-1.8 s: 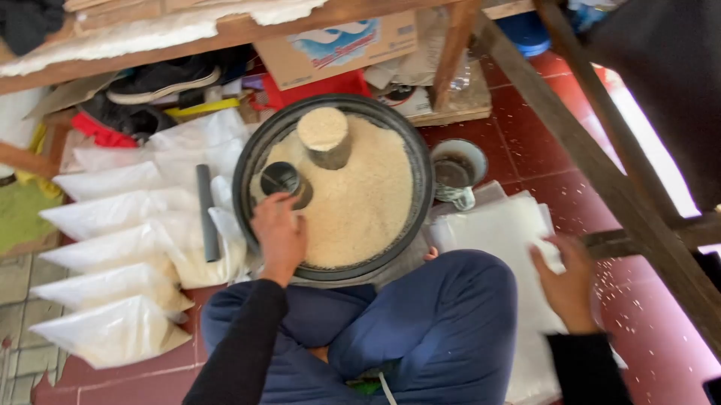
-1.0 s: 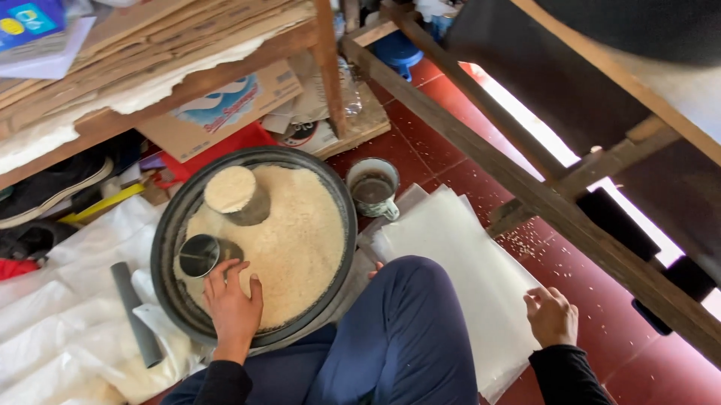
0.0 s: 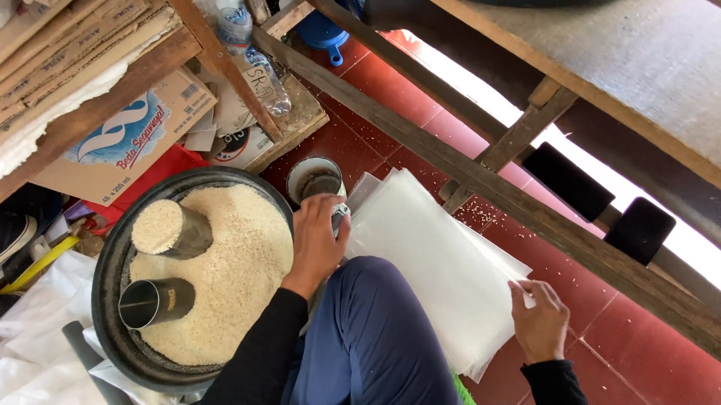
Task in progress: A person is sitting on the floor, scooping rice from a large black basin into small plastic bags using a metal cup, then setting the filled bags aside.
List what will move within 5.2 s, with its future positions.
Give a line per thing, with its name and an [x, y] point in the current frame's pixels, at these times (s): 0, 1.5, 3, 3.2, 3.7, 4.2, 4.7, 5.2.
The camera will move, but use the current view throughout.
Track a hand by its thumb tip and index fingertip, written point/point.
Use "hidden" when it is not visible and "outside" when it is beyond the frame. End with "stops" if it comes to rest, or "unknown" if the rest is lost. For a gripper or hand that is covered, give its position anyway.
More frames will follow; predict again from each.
translucent plastic bag: [442, 264] [390, 259] [228, 340] [247, 325] [318, 309] [280, 288] [160, 155] [205, 185]
left hand: [346, 220]/[344, 199] [208, 229]/[193, 229] [68, 348]/[62, 353] [93, 335]/[85, 338] [174, 304]/[182, 280] [144, 277]/[158, 276] [138, 237]/[140, 234] [167, 249]/[167, 238]
right hand: [513, 288]/[520, 289] [462, 209]/[469, 199] [328, 271]/[335, 267] [346, 274]/[353, 270] [207, 258]/[186, 258] [206, 210]/[195, 211] [216, 188]/[208, 192] [234, 200]/[226, 202]

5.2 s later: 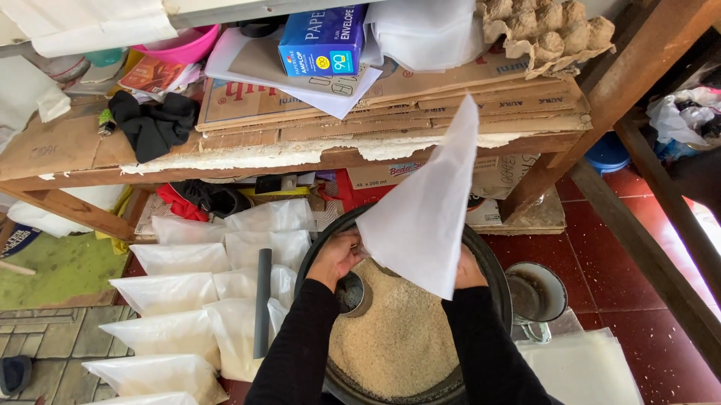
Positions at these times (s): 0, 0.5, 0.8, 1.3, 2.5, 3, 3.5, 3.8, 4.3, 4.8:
translucent plastic bag: [426, 214] [403, 260] [404, 265] [432, 258] [420, 297] [400, 307] [417, 290] [415, 297] [421, 306] [418, 317]
large metal measuring cup: hidden hidden hidden hidden [454, 347] [431, 337] [531, 315] [580, 304] [587, 341] [587, 341]
left hand: [361, 238]/[365, 229] [367, 242]/[364, 240] [360, 242]/[363, 225] [391, 263]/[382, 227] [411, 301]/[446, 306] [387, 303]/[438, 303] [371, 295]/[424, 295] [372, 299]/[419, 303] [367, 319]/[428, 335] [400, 348]/[383, 351]
right hand: [445, 245]/[434, 239] [436, 246]/[431, 244] [424, 264]/[430, 228] [412, 280]/[434, 238] [428, 327]/[469, 290] [404, 326]/[432, 271] [559, 289]/[582, 248] [581, 285]/[628, 279] [515, 304]/[559, 283] [460, 323]/[454, 313]

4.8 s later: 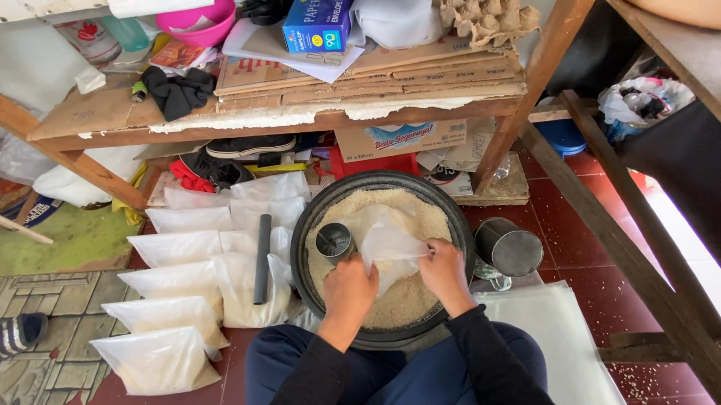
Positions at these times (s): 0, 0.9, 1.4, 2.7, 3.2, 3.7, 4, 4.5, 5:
translucent plastic bag: [391, 250] [395, 209] [389, 203] [437, 211] [403, 198] [398, 193] [396, 194] [394, 196] [382, 213]
left hand: [374, 270]/[360, 274] [339, 147]/[335, 144] [333, 123]/[336, 130] [382, 193]/[380, 189] [348, 178]/[343, 179] [342, 173]/[337, 175] [338, 173]/[337, 176] [336, 179]/[337, 187] [342, 187]/[336, 172]
right hand: [425, 253]/[422, 249] [438, 219]/[430, 200] [443, 227]/[451, 229] [518, 229]/[522, 226] [481, 203]/[491, 207] [423, 241]/[439, 208] [423, 220]/[424, 218] [433, 225]/[426, 235] [417, 237]/[439, 223]

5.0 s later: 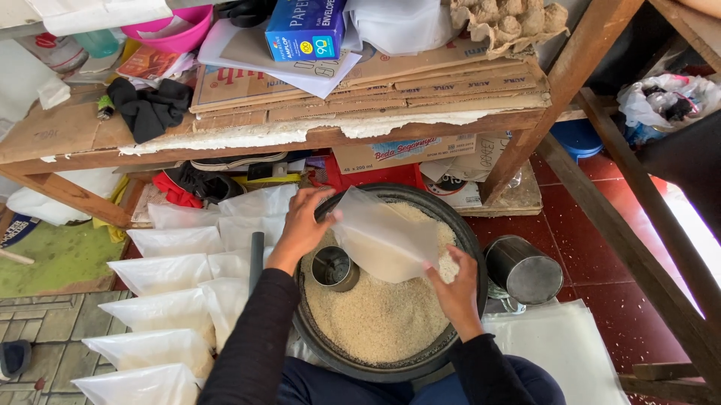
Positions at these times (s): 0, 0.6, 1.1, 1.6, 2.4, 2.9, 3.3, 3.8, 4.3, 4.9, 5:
translucent plastic bag: [385, 236] [379, 243] [392, 252] [392, 262] [187, 357] [173, 389] [226, 374] [246, 343] [243, 343] [231, 364] [231, 364]
left hand: [340, 211]/[333, 193] [321, 210]/[321, 209] [324, 237]/[322, 235] [332, 217]/[330, 223] [105, 316]/[108, 317] [107, 389]/[111, 387] [173, 360]/[175, 361] [200, 319]/[200, 326] [195, 313]/[189, 315] [338, 303]/[306, 256] [351, 295]/[312, 251]
right hand: [425, 263]/[448, 246] [418, 229]/[422, 241] [428, 212]/[434, 226] [479, 221]/[474, 225] [255, 311]/[255, 318] [223, 338]/[229, 342] [275, 339]/[275, 339] [292, 310]/[303, 317] [297, 306]/[299, 305] [423, 289]/[430, 272] [419, 290]/[426, 266]

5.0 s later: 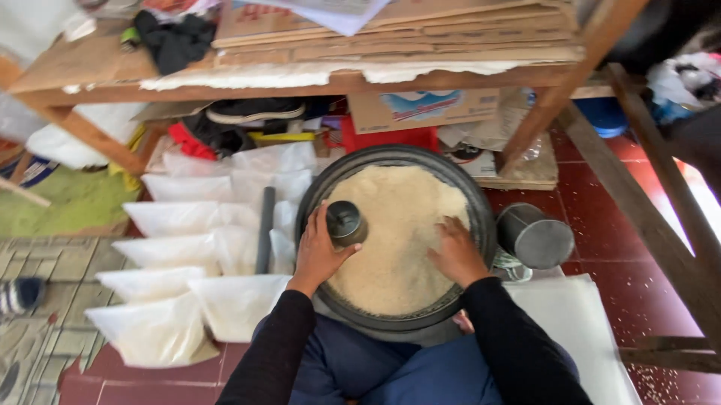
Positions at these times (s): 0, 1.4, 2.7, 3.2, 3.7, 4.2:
large metal measuring cup: [535, 236] [535, 236] [535, 236] [535, 236] [535, 236] [492, 193]
small metal cup: [346, 223] [391, 242] [340, 230] [366, 231] [349, 236] [348, 236]
left hand: [361, 247]/[325, 201] [404, 256]/[388, 216] [352, 241]/[328, 205] [379, 238]/[354, 207] [362, 252]/[345, 209] [362, 249]/[345, 209]
right hand: [428, 250]/[437, 228] [420, 265]/[425, 248] [426, 242]/[435, 223] [428, 222]/[434, 228] [507, 237]/[572, 200] [479, 210]/[530, 173]

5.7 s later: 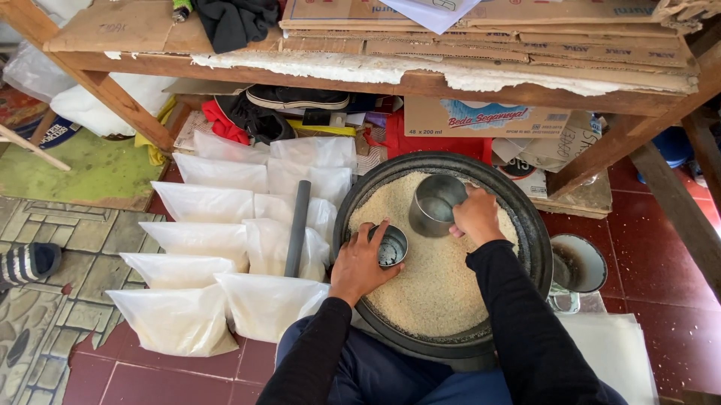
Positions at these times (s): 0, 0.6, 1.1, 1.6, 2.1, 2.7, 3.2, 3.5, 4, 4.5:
small metal cup: [389, 247] [387, 247] [386, 248] [386, 250] [386, 250] [385, 250] [386, 248] [386, 247] [388, 250] [402, 258]
green and white enamel mug: [575, 270] [575, 270] [576, 272] [615, 236] [517, 257] [486, 250] [470, 291] [473, 286] [502, 250] [556, 239]
left hand: [401, 262]/[386, 218] [401, 263]/[386, 219] [400, 267]/[383, 221] [400, 265]/[383, 222] [399, 267]/[381, 222] [399, 267]/[381, 224] [399, 264]/[382, 221] [398, 263]/[381, 220] [400, 263]/[381, 223] [414, 272]/[395, 231]
right hand: [456, 210]/[463, 193] [486, 209]/[503, 198] [581, 268]/[605, 291] [610, 253]/[600, 269] [493, 284]/[502, 286] [466, 274]/[474, 222] [477, 318]/[448, 262] [479, 306]/[464, 252] [501, 252]/[514, 232] [519, 238]/[524, 227]

